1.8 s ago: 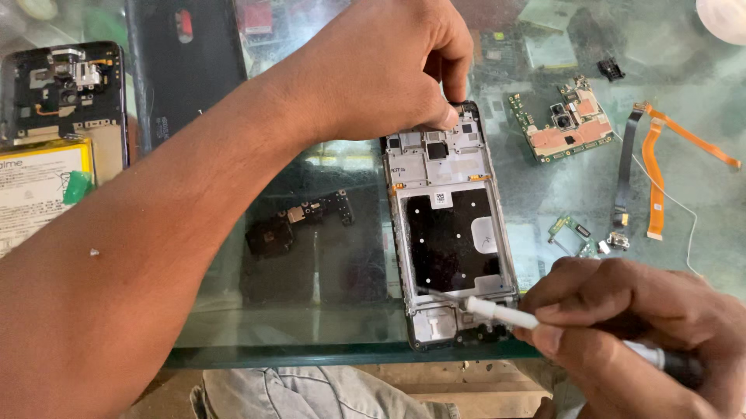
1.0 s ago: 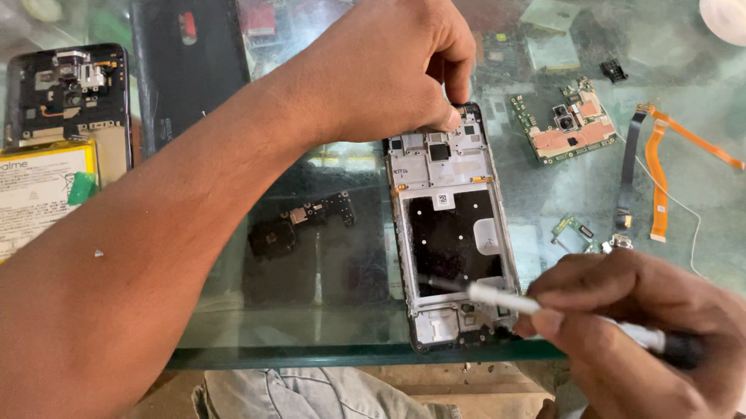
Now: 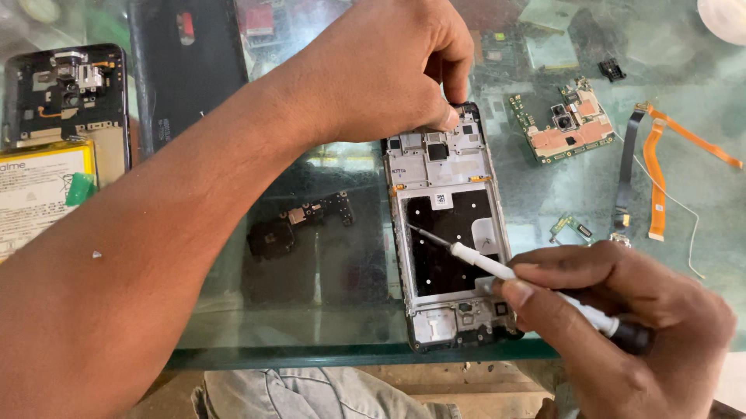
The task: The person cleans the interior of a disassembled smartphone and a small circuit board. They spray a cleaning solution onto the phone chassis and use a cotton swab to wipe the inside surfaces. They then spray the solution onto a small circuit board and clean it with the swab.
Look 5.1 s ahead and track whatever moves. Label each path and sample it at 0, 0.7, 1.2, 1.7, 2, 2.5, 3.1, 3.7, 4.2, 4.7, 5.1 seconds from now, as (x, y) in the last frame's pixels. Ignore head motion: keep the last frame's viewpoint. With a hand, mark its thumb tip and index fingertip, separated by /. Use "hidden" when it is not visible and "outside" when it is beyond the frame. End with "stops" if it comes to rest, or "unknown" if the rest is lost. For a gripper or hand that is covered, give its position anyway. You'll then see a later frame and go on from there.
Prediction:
white precision screwdriver: (530, 284) (523, 273) (531, 279) (523, 273) (514, 269) (516, 268) (518, 276) (513, 280) (515, 274) (523, 277) (525, 294)
right hand: (536, 296)/(541, 286) (529, 284)/(539, 271) (530, 281)/(533, 270) (523, 283)/(530, 270) (520, 281)/(525, 265) (516, 276)/(524, 260) (508, 285)/(514, 271) (499, 286)/(502, 271) (516, 293)/(520, 279) (519, 288)/(529, 271) (509, 295)/(509, 275)

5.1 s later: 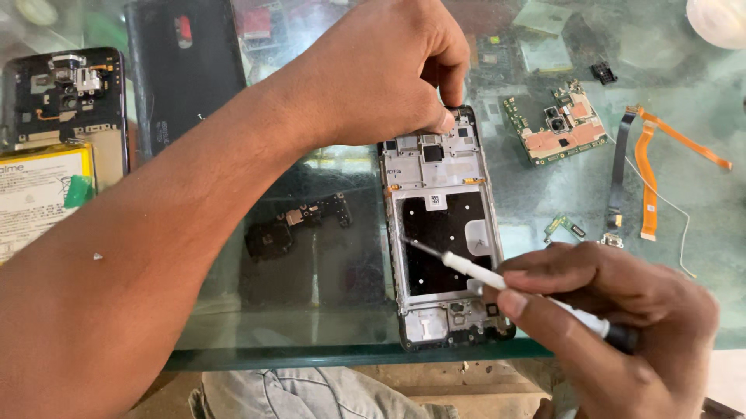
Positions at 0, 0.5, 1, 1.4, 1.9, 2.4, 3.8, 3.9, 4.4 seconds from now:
white precision screwdriver: (520, 291) (516, 279) (509, 269) (510, 270) (523, 292) (601, 307) (517, 287) (501, 277) (456, 231)
left hand: (447, 126)/(437, 108) (443, 123)/(435, 108) (447, 121)/(434, 109) (446, 123)/(436, 110) (446, 124)/(439, 108) (436, 117)/(438, 110) (431, 109)/(425, 109) (429, 109)/(426, 111) (434, 116)/(425, 111)
right hand: (504, 292)/(504, 272) (505, 286)/(507, 269) (507, 284)/(509, 262) (505, 281)/(509, 264) (520, 302)/(521, 284) (595, 292)/(603, 268) (519, 285)/(527, 263) (508, 280)/(517, 259) (389, 377)/(463, 275)

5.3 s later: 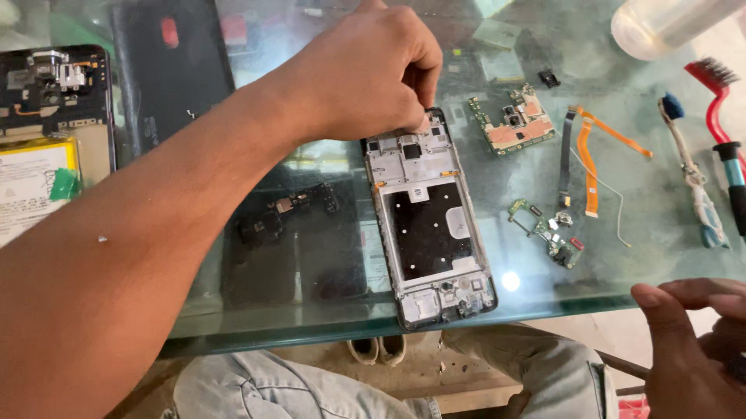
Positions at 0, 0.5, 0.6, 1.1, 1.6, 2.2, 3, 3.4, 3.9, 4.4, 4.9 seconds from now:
white precision screwdriver: (585, 204) (656, 201) stops
clear PCB cleaner spray bottle: (676, 16) (676, 16) (676, 16) (676, 16) (676, 16) (601, 309) (551, 214) (538, 196) (561, 241) (579, 359) (560, 399)
phone chassis with silver interior: (427, 219) (410, 219) (412, 219) (416, 220) (415, 217) (429, 204) (434, 204) (435, 205) (434, 203) (434, 199) (435, 195)
left hand: (415, 122)/(409, 108) (408, 124)/(410, 102) (409, 125)/(413, 101) (391, 121)/(408, 101) (383, 117)/(403, 101) (386, 100)/(409, 95) (374, 95)/(403, 92) (382, 55)/(396, 64) (378, 53)/(399, 63) (396, 85)/(400, 67) (396, 85)/(400, 66)
right hand: (655, 311)/(677, 314) (604, 282)/(650, 230) (586, 273)/(643, 205) (629, 247)/(739, 196) outside (598, 321)/(548, 65) (490, 183)/(471, 18) (470, 167)/outside (477, 216)/(436, 69) (502, 334)/(477, 162) outside/(506, 270)

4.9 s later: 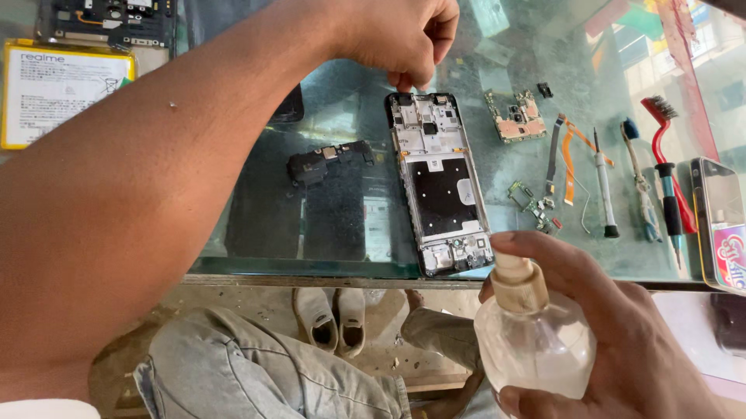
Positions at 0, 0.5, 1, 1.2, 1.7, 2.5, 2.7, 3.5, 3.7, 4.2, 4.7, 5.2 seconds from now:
clear PCB cleaner spray bottle: (539, 349) (546, 369) (564, 328) (553, 300) (577, 232) (631, 27) (612, 31) stops
white toothbrush with blue bristles: (640, 180) (640, 180) (640, 180) (640, 180) (640, 180) (640, 180) (640, 180) (740, 178) (570, 269) (482, 254) (471, 225) (446, 293)
phone chassis with silver interior: (437, 182) (431, 181) (433, 184) (432, 182) (436, 187) (422, 198) stops
left hand: (418, 79)/(426, 62) (421, 84)/(418, 66) (426, 88)/(426, 64) (420, 90)/(426, 62) (409, 93)/(424, 70) (408, 105)/(426, 91) (413, 110)/(429, 93) (415, 111)/(428, 91) (415, 115)/(425, 87) (411, 119)/(439, 88) (413, 119)/(433, 90) (413, 120)/(433, 91)
right hand: (517, 391)/(506, 238) (517, 378)/(554, 259) (523, 308)/(590, 170) (513, 285)/(565, 129) (542, 200)/(586, 66) (675, 113)/(722, 74) (684, 93)/(715, 69) (727, 192)/(733, 178) (576, 289)/(589, 254) (495, 291)/(503, 256) (479, 266)/(485, 228) (441, 315)/(440, 300)

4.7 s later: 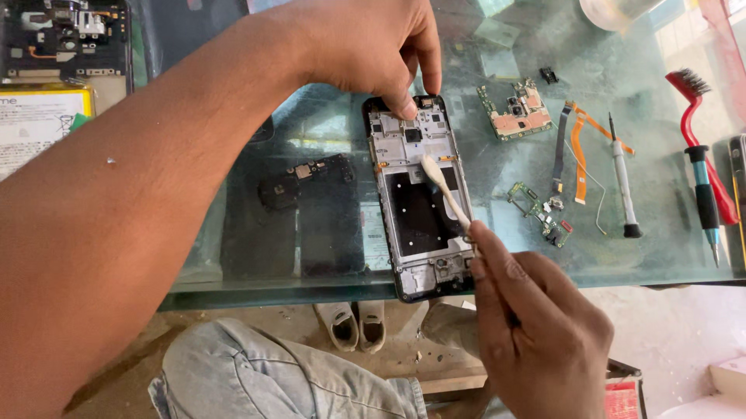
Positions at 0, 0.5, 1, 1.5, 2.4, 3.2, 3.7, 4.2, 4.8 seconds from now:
white toothbrush with blue bristles: (471, 233) (446, 310) (443, 301) (447, 178) (408, 245) (391, 191) (408, 200) (407, 242) (390, 191)
left hand: (405, 121)/(425, 86) (404, 121)/(424, 88) (401, 123)/(423, 89) (405, 104)/(426, 91) (403, 103)/(423, 88) (407, 103)/(427, 87) (407, 102)/(427, 86) (408, 105)/(424, 87) (406, 112)/(429, 93)
right hand: (481, 277)/(485, 237) (441, 334)/(438, 318) (455, 340)/(451, 302) (443, 203)/(440, 166) (404, 276)/(397, 213) (398, 244)/(392, 192) (424, 272)/(419, 229) (398, 284)/(395, 221) (395, 254)/(394, 198)

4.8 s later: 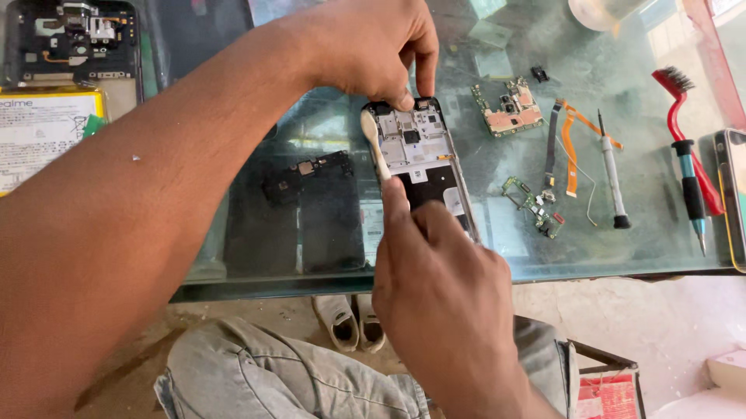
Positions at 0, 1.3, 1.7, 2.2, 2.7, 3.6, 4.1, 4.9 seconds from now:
white toothbrush with blue bristles: (389, 186) (398, 237) (398, 227) (444, 263) (454, 166) (439, 136) (441, 160) (455, 138)
phone chassis with silver interior: (422, 192) (419, 193) (419, 198) (419, 203) (421, 199) (425, 174) (430, 179) (429, 184)
left hand: (402, 113)/(423, 94) (400, 114)/(419, 100) (403, 119)/(421, 105) (396, 117)/(413, 103) (387, 108)/(415, 95) (380, 102)/(413, 65) (387, 104)/(409, 80) (382, 104)/(406, 84)
right hand: (395, 246)/(394, 193) (416, 308)/(420, 261) (412, 301)/(416, 254) (455, 301)/(456, 249) (464, 202)/(463, 169) (432, 155)/(429, 129) (443, 180)/(436, 146) (455, 173)/(454, 141)

